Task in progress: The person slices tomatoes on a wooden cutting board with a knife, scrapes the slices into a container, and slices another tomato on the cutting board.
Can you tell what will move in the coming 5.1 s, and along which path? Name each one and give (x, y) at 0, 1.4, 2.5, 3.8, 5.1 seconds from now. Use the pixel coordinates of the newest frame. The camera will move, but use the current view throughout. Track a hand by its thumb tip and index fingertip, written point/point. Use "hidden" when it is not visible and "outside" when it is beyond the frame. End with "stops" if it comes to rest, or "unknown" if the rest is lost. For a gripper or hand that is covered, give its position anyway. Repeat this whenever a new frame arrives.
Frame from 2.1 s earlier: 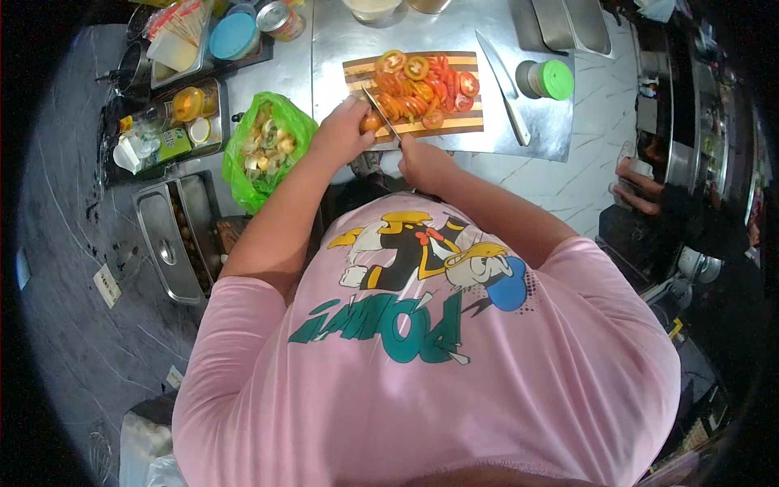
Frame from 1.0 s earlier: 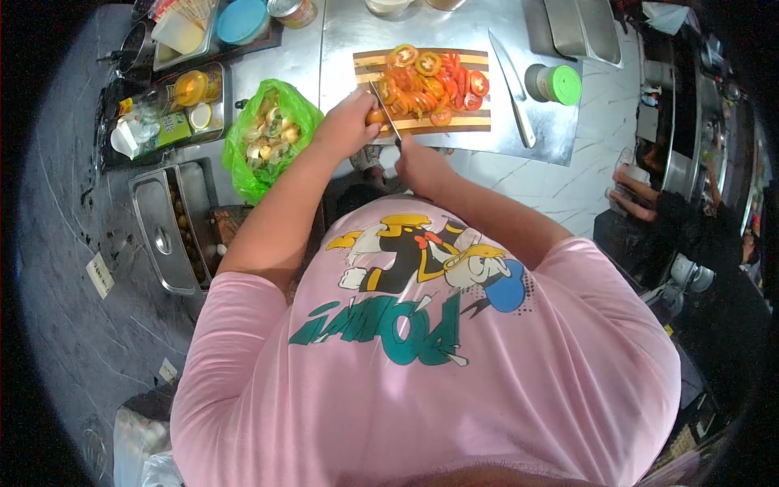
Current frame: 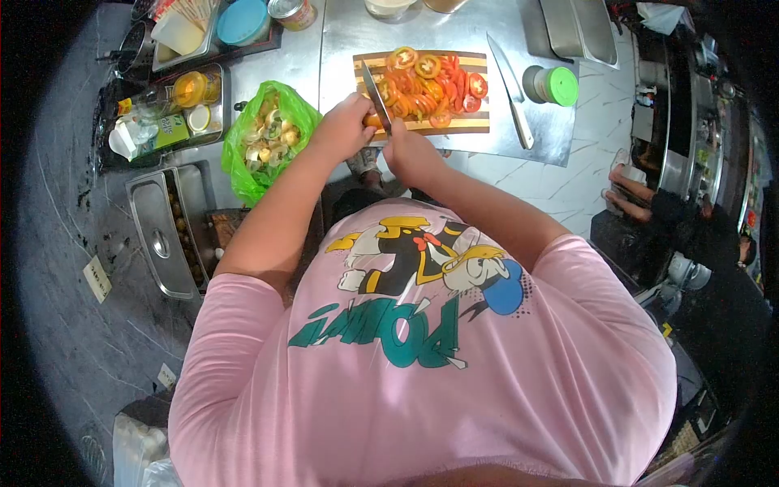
dark-handled kitchen knife: (379, 102) (396, 130) (376, 107) stops
left hand: (372, 124)/(370, 109) (361, 91)/(357, 77) (372, 125)/(367, 111) stops
right hand: (388, 145)/(397, 135) (417, 172)/(422, 160) (393, 147)/(400, 138) stops

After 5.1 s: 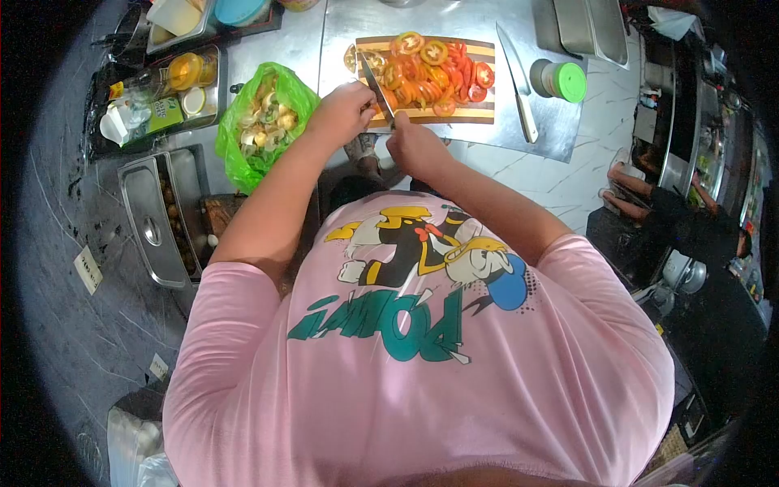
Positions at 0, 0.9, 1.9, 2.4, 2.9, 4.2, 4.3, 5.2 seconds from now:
dark-handled kitchen knife: (380, 94) (429, 110) (523, 109) (535, 105) (551, 126) (517, 110) (493, 83) (411, 150)
small tomato stem scrap: hidden hidden (340, 56) (340, 56) (340, 56) (340, 56) (340, 56) (335, 97)
left hand: (373, 107)/(371, 97) (352, 62)/(341, 48) (533, 173)/(530, 153) (684, 340)/(675, 320) (346, 62)/(343, 43) (328, 60)/(322, 53) (337, 62)/(325, 50) (330, 99)/(336, 93)
right hand: (392, 136)/(402, 126) (443, 153)/(449, 145) (544, 143)/(543, 134) (554, 131)/(556, 128) (555, 150)/(558, 151) (536, 141)/(538, 145) (523, 104)/(529, 108) (431, 159)/(443, 165)

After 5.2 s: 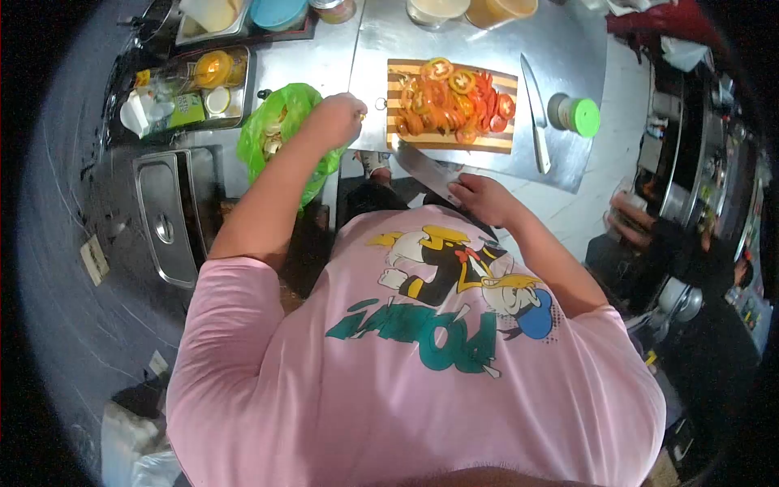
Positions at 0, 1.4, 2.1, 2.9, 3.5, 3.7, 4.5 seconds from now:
dark-handled kitchen knife: (432, 174) (382, 168) (483, 158) (545, 155) (526, 170) (495, 173) (495, 169)
whole red tomato: (227, 273) (227, 273) (227, 273) (227, 273) (230, 268) (243, 267) (257, 260)
left hand: (357, 116)/(364, 111) (356, 126)/(355, 123) (454, 153)/(470, 114) (271, 288)/(267, 297) (238, 254)/(228, 268) (249, 255)/(232, 264) (234, 238)/(228, 242)
right hand: (452, 185)/(461, 191) (391, 173)/(393, 183) (496, 177)/(496, 186) (570, 172)/(571, 168) (548, 196)/(549, 191) (520, 194)/(521, 190) (517, 195)/(520, 189)

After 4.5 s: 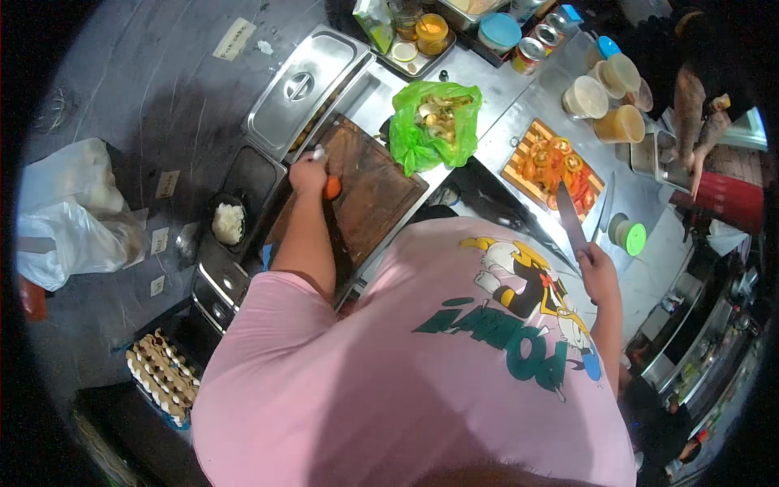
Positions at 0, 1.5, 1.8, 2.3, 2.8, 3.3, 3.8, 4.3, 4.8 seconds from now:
dark-handled kitchen knife: (573, 226) (593, 225) (589, 224) (587, 231) (588, 240) (590, 244) (590, 243) (595, 249) (596, 252)
small pale onion piece: (318, 152) (326, 148) (320, 149) (459, 164) (575, 191) stops
right hand: (581, 251)/(582, 252) (598, 250)/(597, 253) (596, 251)/(596, 251) (594, 256)/(593, 257) (594, 263)/(593, 266) (594, 266)/(595, 269) (594, 266)/(593, 269) (598, 275)/(598, 278) (602, 278)/(601, 280)

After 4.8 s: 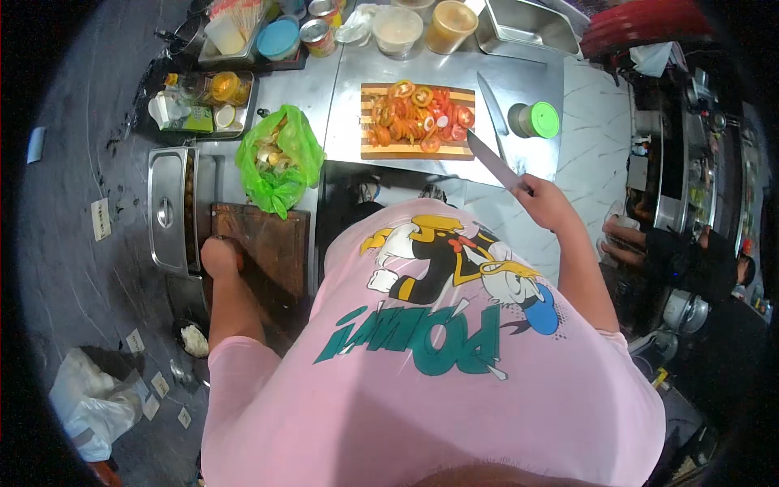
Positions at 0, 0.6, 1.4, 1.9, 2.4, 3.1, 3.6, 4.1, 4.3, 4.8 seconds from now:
dark-handled kitchen knife: (497, 166) (506, 164) (518, 179) (469, 151) (382, 148) (397, 139) (402, 146) (461, 146) (476, 140) (482, 120)
whole red tomato: (236, 264) (236, 264) (236, 264) (234, 262) (231, 258) (254, 243) (300, 206) (227, 257) (228, 260) (241, 254)
left hand: (224, 235)/(221, 242) (219, 237)/(217, 242) (408, 121)/(404, 120) (227, 262)/(208, 259) (243, 258)/(221, 248) (262, 248)/(246, 234) (308, 210)/(302, 193) (234, 248)/(221, 254) (231, 252)/(214, 257) (374, 136)/(358, 126)
right hand: (518, 187)/(521, 188) (527, 187)/(529, 187) (537, 201)/(539, 202) (495, 170)/(499, 173) (403, 165)/(408, 165) (421, 158)/(426, 156) (430, 160)/(431, 158) (475, 167)/(471, 166) (486, 159)/(482, 162) (486, 131)/(478, 131)

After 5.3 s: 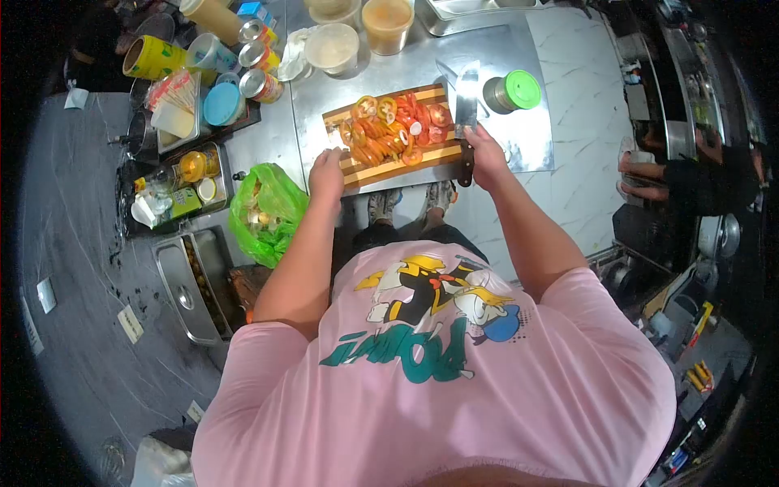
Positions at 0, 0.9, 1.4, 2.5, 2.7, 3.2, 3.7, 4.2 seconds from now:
dark-handled kitchen knife: (466, 116) (474, 130) (580, 211) (652, 347) (639, 371) (643, 384) (679, 362) (695, 347)
striped wooden cutting board: (393, 138) (384, 143) (481, 174) (672, 277) (684, 285) (693, 304) (702, 327) (698, 319)
pile of tomato slices: (393, 128) (384, 136) (474, 162) (667, 261) (684, 267) (697, 295) (704, 327) (699, 324)
small pale onion piece: (415, 128) (409, 141) (518, 191) (675, 291) (687, 293) (697, 311) (702, 341) (693, 338)
left hand: (334, 147)/(336, 147) (318, 138)/(329, 142) (429, 143)/(430, 144) (707, 263)/(699, 261) (720, 275)/(711, 272) (723, 283)/(714, 281) (722, 307)/(717, 309) (715, 306)/(711, 307)
right hand: (465, 124)/(460, 120) (475, 139)/(465, 135) (577, 223)/(566, 218) (649, 351)/(645, 350) (632, 378)/(631, 374) (627, 403)/(629, 397) (678, 361)/(676, 363) (692, 343)/(688, 343)

